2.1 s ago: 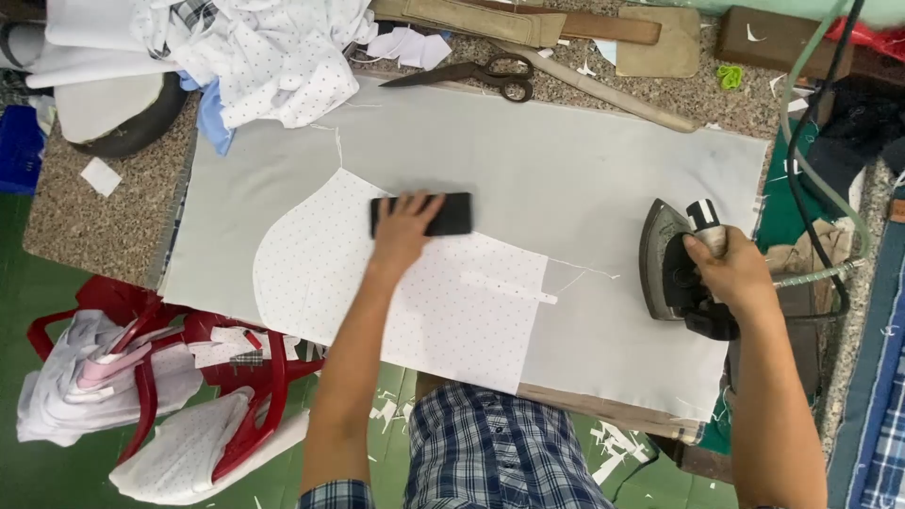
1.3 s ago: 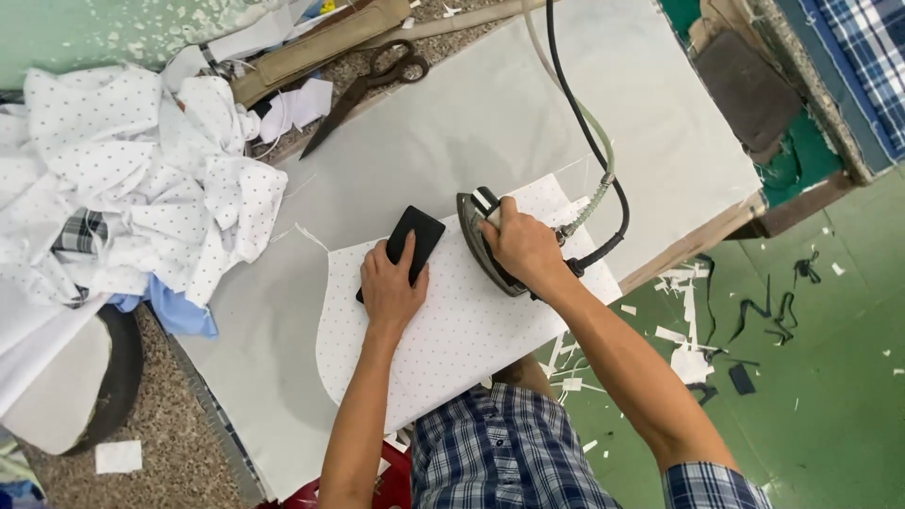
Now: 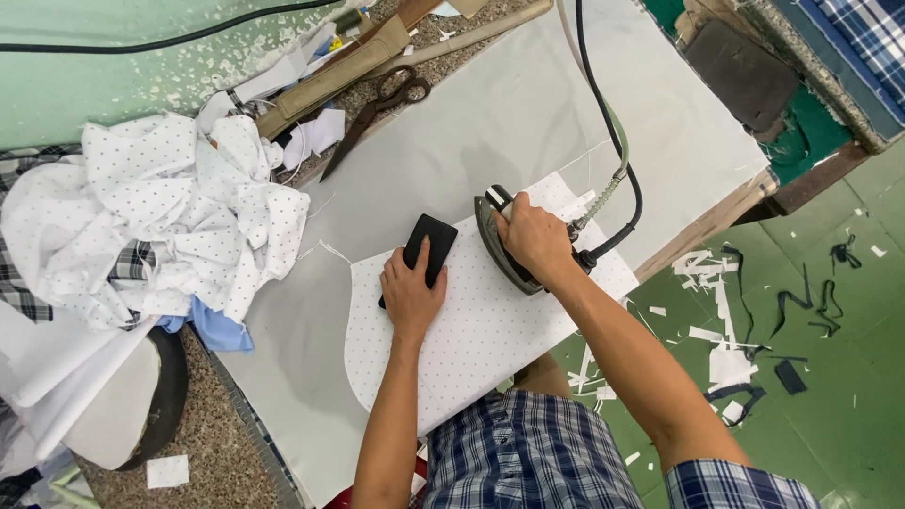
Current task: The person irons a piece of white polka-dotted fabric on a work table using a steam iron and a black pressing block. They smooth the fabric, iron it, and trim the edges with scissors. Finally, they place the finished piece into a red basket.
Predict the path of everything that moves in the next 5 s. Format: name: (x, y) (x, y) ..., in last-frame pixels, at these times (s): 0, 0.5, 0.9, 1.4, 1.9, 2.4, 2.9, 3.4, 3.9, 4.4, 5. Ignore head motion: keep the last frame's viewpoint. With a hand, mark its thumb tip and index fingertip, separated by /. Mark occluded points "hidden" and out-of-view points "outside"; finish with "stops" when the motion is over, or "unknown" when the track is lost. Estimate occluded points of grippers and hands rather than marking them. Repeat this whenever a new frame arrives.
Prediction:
steam iron: (520, 245) (589, 232) (700, 170) (702, 161) (635, 208) (489, 324) (551, 276) (638, 218) (700, 161) (660, 99) (641, 78)
black pressing block: (420, 260) (426, 260) (541, 205) (564, 132) (408, 351) (391, 365) (442, 336) (522, 283) (579, 191) (578, 65) (570, 37)
white polka-dot sleeve piece: (474, 308) (474, 308) (474, 308) (474, 308) (474, 308) (474, 308) (474, 308) (474, 308) (474, 308) (474, 308) (488, 296)
left hand: (444, 266)/(427, 240) (455, 264)/(444, 234) (565, 220)/(558, 176) (591, 143)/(581, 106) (436, 351)/(406, 342) (415, 373)/(380, 359) (457, 363)/(443, 309) (545, 304)/(531, 250) (610, 204)/(595, 165) (594, 101)/(578, 72) (423, 252)/(401, 234)
right hand: (495, 218)/(518, 222) (565, 222)/(587, 217) (693, 150)/(713, 149) (697, 140)/(715, 138) (625, 223)/(633, 197) (463, 359)/(472, 332) (534, 304)/(542, 281) (634, 237)/(638, 220) (696, 146)/(715, 136) (648, 77)/(670, 68) (559, 184)/(551, 174)

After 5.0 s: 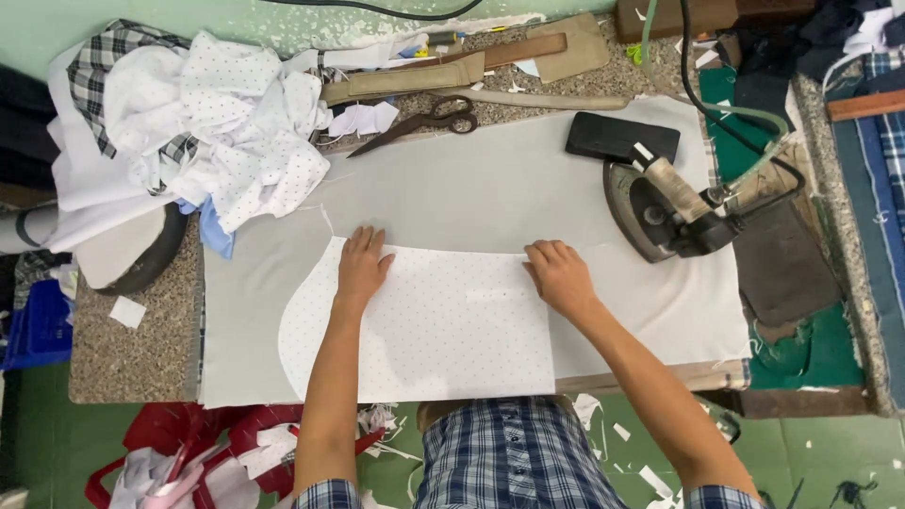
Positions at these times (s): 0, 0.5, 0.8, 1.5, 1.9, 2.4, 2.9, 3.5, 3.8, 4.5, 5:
white polka-dot sleeve piece: (421, 322) (421, 339) (414, 352) (418, 362) (418, 292) (407, 291) (407, 291) (407, 291) (407, 291) (420, 292) (421, 306)
left hand: (391, 255)/(383, 231) (340, 311)/(342, 307) (348, 377)/(347, 370) (315, 332)/(311, 330) (312, 245)/(302, 224) (403, 308)/(386, 278) (363, 323)/(342, 296) (376, 368)/(361, 336) (375, 377)/(359, 345) (369, 329)/(356, 311) (366, 379)/(356, 356)
right hand: (532, 264)/(529, 251) (535, 315)/(535, 307) (540, 367)/(540, 357) (526, 330)/(531, 323) (529, 254)/(538, 236) (494, 307)/(505, 279) (496, 307)/(507, 280) (505, 373)/(512, 335) (523, 368)/(531, 332) (526, 332)/(541, 309) (530, 371)/(543, 346)

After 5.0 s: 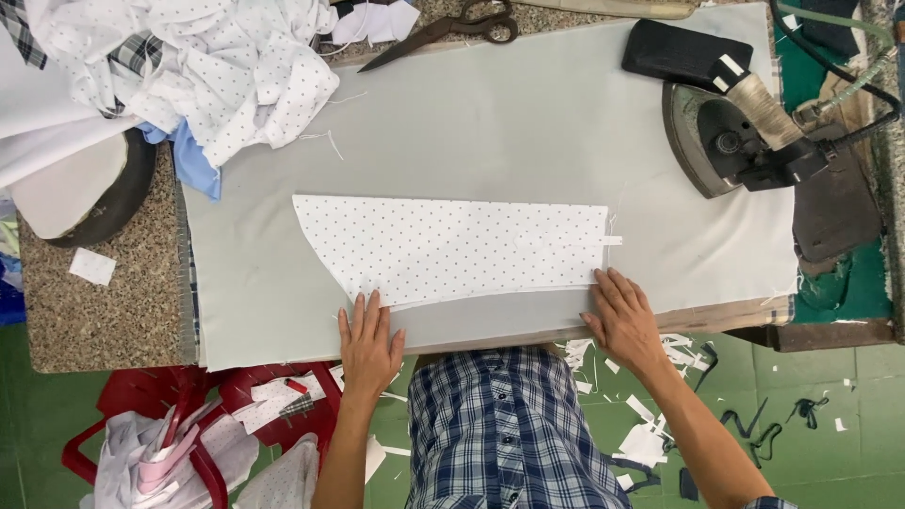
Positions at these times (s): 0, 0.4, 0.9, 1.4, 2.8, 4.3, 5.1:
left hand: (403, 330)/(388, 306) (444, 253)/(421, 218) (452, 250)/(427, 213) (516, 242)/(497, 206) (419, 314)/(407, 302) (356, 276)/(320, 257) (431, 262)/(406, 228)
right hand: (581, 313)/(592, 287) (478, 270)/(483, 239) (747, 269)/(786, 268) (503, 238)/(497, 210) (533, 300)/(547, 288) (508, 255)/(510, 224) (712, 248)/(742, 228)

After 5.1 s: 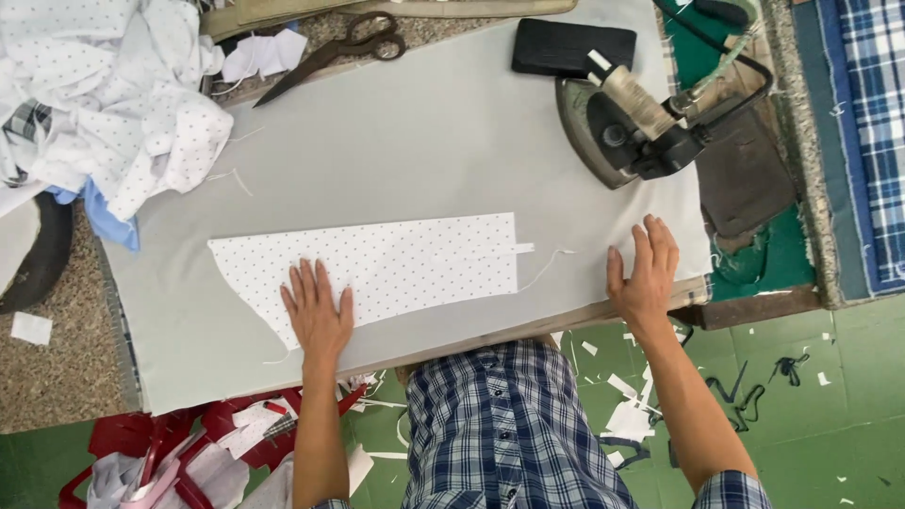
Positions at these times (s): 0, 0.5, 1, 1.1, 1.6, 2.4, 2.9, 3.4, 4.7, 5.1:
steam iron: (619, 133) (617, 131) (604, 191) (615, 200) (627, 208) (628, 205) (577, 201) (376, 247) (326, 232) (320, 236)
black pressing block: (573, 49) (573, 49) (571, 57) (571, 55) (449, 138) (514, 269) (506, 278) (506, 278) (503, 272) (466, 264)
left hand: (350, 289)/(320, 259) (391, 215)/(363, 180) (566, 94)/(574, 39) (570, 91)/(575, 40) (458, 164)/(441, 125) (539, 294)/(505, 268) (363, 351)/(351, 329) (311, 270)/(287, 249) (550, 291)/(501, 242) (478, 264)/(472, 231)
right hand: (611, 247)/(633, 226) (658, 137)/(650, 117) (611, 179)/(631, 171) (621, 193)/(641, 179) (619, 186)/(644, 178) (610, 201)/(626, 172) (556, 204)/(551, 160) (347, 272)/(342, 243) (275, 248)/(295, 219) (269, 255)/(290, 223)

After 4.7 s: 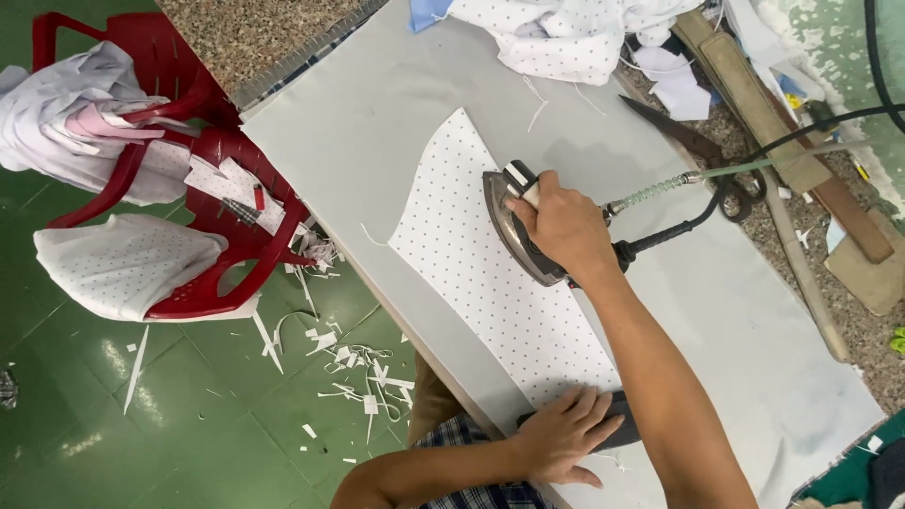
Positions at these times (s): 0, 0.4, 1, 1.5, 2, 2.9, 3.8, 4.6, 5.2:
steam iron: (534, 229) (532, 229) (487, 162) (465, 121) (449, 99) (434, 81) (432, 80) (440, 91) (565, 203)
black pressing block: (583, 424) (575, 387) (544, 288) (537, 266) (531, 244) (534, 245) (533, 249) (534, 249) (460, 124)
left hand: (597, 489)/(619, 416) (584, 401)/(624, 389) (541, 313)/(582, 303) (532, 280)/(562, 264) (527, 270)/(561, 246) (526, 272)/(563, 245) (530, 275)/(548, 254) (533, 276)/(544, 259) (444, 150)/(493, 120)
right hand: (512, 199)/(547, 202) (507, 200)/(546, 203) (460, 142)/(490, 140) (439, 101)/(469, 99) (423, 79)/(457, 75) (409, 58)/(440, 56) (402, 63)/(441, 52) (418, 81)/(442, 60) (560, 189)/(592, 174)

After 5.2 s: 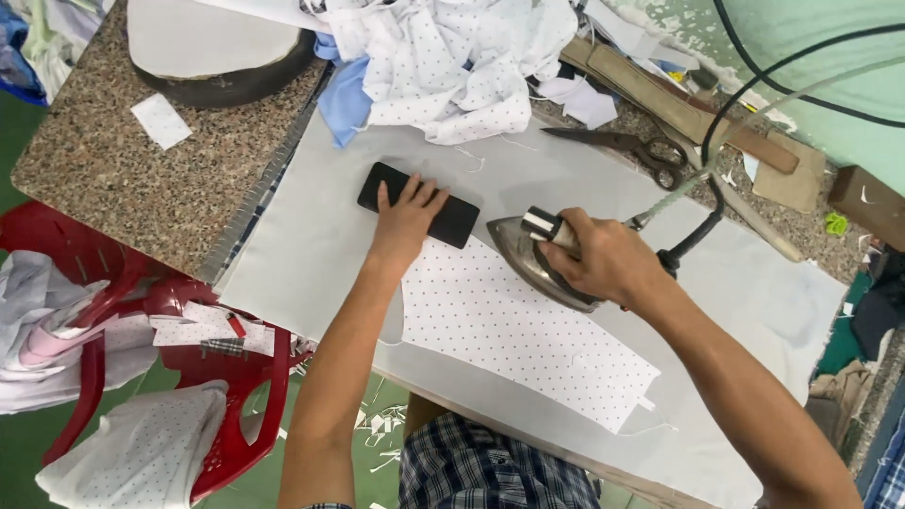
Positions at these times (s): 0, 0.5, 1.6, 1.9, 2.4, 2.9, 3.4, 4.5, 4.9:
steam iron: (554, 260) (557, 290) (643, 366) (649, 373) (655, 377) (659, 375) (681, 396) (694, 384) (691, 378)
left hand: (415, 234)/(447, 192) (420, 255)/(447, 204) (684, 445)/(654, 413) (676, 441)/(644, 418) (675, 440)/(641, 416) (671, 440)/(644, 419) (671, 442)/(649, 423) (624, 418)/(621, 399) (424, 265)/(448, 218)
right hand: (546, 253)/(564, 225) (535, 282)/(556, 275) (617, 351)/(636, 339) (626, 357)/(643, 343) (635, 364)/(645, 345) (635, 359)/(651, 346) (659, 380)/(674, 368) (663, 388)/(680, 370) (659, 378)/(684, 367)

